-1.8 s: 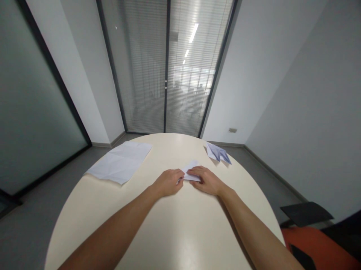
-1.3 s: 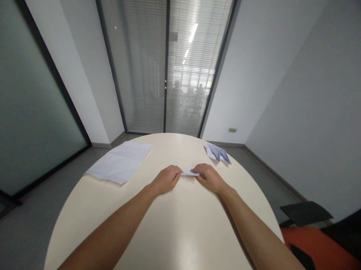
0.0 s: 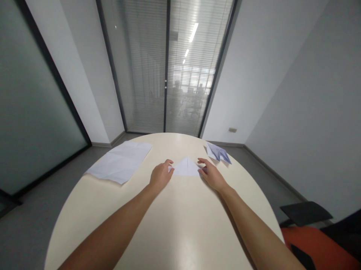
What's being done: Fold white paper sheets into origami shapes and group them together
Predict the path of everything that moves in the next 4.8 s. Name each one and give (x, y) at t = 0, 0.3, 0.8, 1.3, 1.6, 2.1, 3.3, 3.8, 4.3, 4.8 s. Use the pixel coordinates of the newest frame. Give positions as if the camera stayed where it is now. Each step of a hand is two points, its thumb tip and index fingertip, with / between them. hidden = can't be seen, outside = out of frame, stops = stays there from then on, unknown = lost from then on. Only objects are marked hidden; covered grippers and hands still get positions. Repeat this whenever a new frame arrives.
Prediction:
small folded white paper: (187, 168) (186, 169) (185, 169) (186, 168) (185, 167) (183, 166) stops
left hand: (172, 169)/(173, 164) (172, 170)/(173, 165) (168, 168)/(171, 164) (185, 183)/(189, 177) (186, 182)/(187, 175) (186, 181)/(184, 172) (170, 167)/(169, 168) (167, 167)/(164, 164) (165, 167)/(166, 170) (168, 173)/(170, 175)
right hand: (200, 170)/(199, 159) (201, 171)/(198, 162) (199, 171)/(197, 163) (199, 172)/(195, 164) (198, 172)/(194, 164) (197, 172)/(194, 163) (187, 180)/(191, 166) unknown

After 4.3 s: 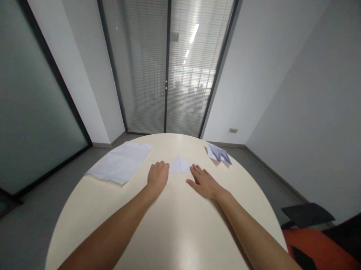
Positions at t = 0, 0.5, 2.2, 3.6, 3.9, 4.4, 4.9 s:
left hand: (165, 168)/(166, 171) (168, 174)/(170, 175) (172, 177)/(174, 178) (170, 173)/(172, 173) (169, 171)/(171, 171) (171, 166)/(171, 163) (179, 173)/(179, 170)
right hand: (187, 180)/(190, 167) (189, 179)/(191, 167) (195, 173)/(198, 173) (198, 166)/(197, 167) (200, 167)/(197, 163) (203, 165)/(197, 160) (194, 168)/(192, 158)

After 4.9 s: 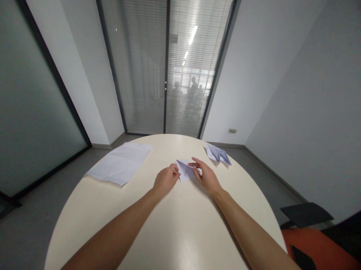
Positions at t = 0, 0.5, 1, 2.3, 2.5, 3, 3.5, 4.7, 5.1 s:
small folded white paper: (186, 170) (183, 171) (184, 172) (186, 179) (186, 178) (184, 176) stops
left hand: (179, 174)/(178, 171) (176, 173)/(179, 167) (178, 175)/(181, 170) (182, 182)/(185, 177) (182, 182)/(185, 177) (181, 179)/(183, 175) (176, 174)/(178, 171) (180, 179)/(181, 171) (182, 181)/(182, 176)
right hand: (194, 169)/(192, 159) (189, 177)/(184, 170) (186, 184)/(181, 180) (188, 177)/(186, 167) (189, 177)/(187, 167) (186, 179)/(183, 169) (183, 183)/(184, 169) (179, 187)/(183, 173) (183, 178)/(185, 167)

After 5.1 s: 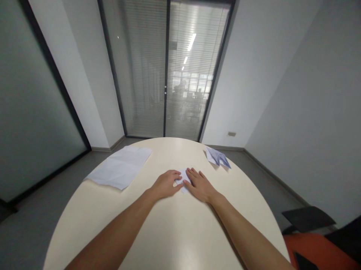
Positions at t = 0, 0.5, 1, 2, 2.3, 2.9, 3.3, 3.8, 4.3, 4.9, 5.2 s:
left hand: (182, 185)/(182, 179) (182, 186)/(184, 178) (182, 185)/(183, 177) (180, 181)/(182, 178) (179, 179)/(180, 176) (179, 181)/(182, 178) (180, 178)/(182, 177) (178, 179)/(181, 178) (177, 176)/(180, 174) stops

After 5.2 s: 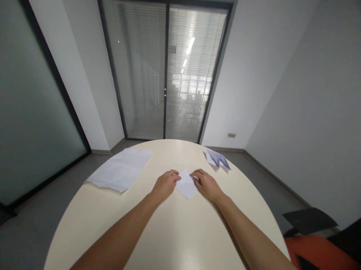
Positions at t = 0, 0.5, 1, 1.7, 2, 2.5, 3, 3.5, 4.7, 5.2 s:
left hand: (175, 180)/(181, 179) (175, 180)/(182, 180) (177, 184)/(184, 184) (175, 182)/(183, 181) (175, 182)/(181, 178) (170, 182)/(179, 176) (180, 188)/(187, 184) (180, 186)/(184, 180) (179, 185)/(180, 177) (180, 188)/(180, 176)
right hand: (195, 179)/(190, 176) (185, 190)/(181, 178) (183, 192)/(181, 176) (180, 193)/(183, 174) unknown

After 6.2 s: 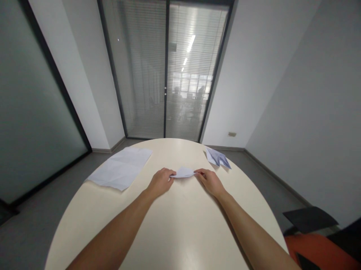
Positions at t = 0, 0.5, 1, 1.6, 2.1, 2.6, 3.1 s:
small folded white paper: (184, 174) (187, 169) (186, 176) (187, 182) (186, 183) (180, 181) (181, 183)
left hand: (172, 178)/(177, 175) (174, 170)/(175, 168) (173, 175)/(175, 175) (173, 178)/(179, 179) (174, 179)/(178, 181) (175, 182)/(179, 183) (177, 181)/(179, 182)
right hand: (197, 174)/(194, 174) (199, 167)/(198, 166) (198, 172)/(196, 173) (199, 178)/(194, 177) (199, 181)/(191, 180) (182, 190)/(177, 179) (180, 192)/(180, 176)

